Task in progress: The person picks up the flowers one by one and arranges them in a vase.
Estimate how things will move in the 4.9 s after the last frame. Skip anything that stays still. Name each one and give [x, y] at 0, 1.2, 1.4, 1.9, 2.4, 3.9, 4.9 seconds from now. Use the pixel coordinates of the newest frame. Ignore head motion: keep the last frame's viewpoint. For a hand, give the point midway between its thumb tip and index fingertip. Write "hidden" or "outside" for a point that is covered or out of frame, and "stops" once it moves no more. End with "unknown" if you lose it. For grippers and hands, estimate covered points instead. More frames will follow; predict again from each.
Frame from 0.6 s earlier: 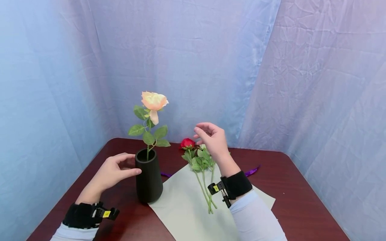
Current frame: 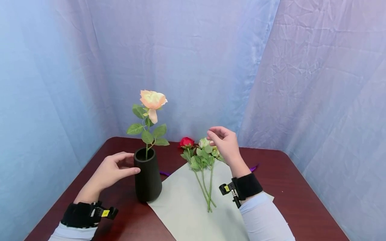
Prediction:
right hand: [210, 132] [220, 144] [220, 146] [218, 150] [216, 156] [212, 162] [213, 159]

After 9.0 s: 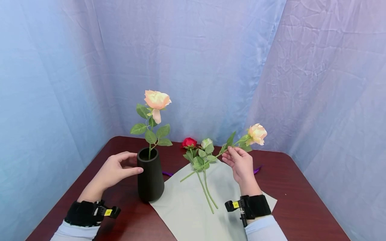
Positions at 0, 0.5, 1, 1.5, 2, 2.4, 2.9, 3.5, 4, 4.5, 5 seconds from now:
peach rose: [227, 149] [230, 146] [231, 143] [233, 139] [233, 136] [231, 132] [227, 129] [221, 127] [218, 127] [215, 126] [211, 126]
right hand: [229, 148] [232, 145] [234, 141] [235, 137] [236, 134] [233, 131] [230, 128] [225, 126] [221, 126] [218, 125] [213, 125]

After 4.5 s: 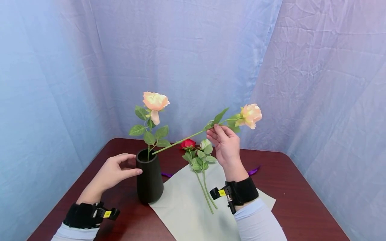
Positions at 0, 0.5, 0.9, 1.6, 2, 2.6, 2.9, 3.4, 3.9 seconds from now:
peach rose: [213, 126] [209, 126] [205, 124] [197, 123] [193, 123] [186, 125] [183, 125] [178, 125] hidden
right hand: [215, 125] [211, 125] [208, 124] [197, 124] [193, 125] [187, 127] [184, 127] [178, 127] unknown

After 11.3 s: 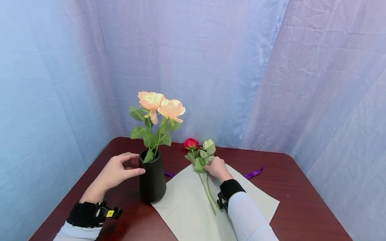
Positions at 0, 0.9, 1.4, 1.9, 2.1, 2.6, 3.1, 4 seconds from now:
white rose: [206, 165] [207, 164] [208, 170] [206, 174] [206, 174] [206, 174] [204, 173] [204, 162]
right hand: [208, 170] [208, 167] [210, 173] [209, 177] [209, 175] [208, 172] [207, 171] [207, 156]

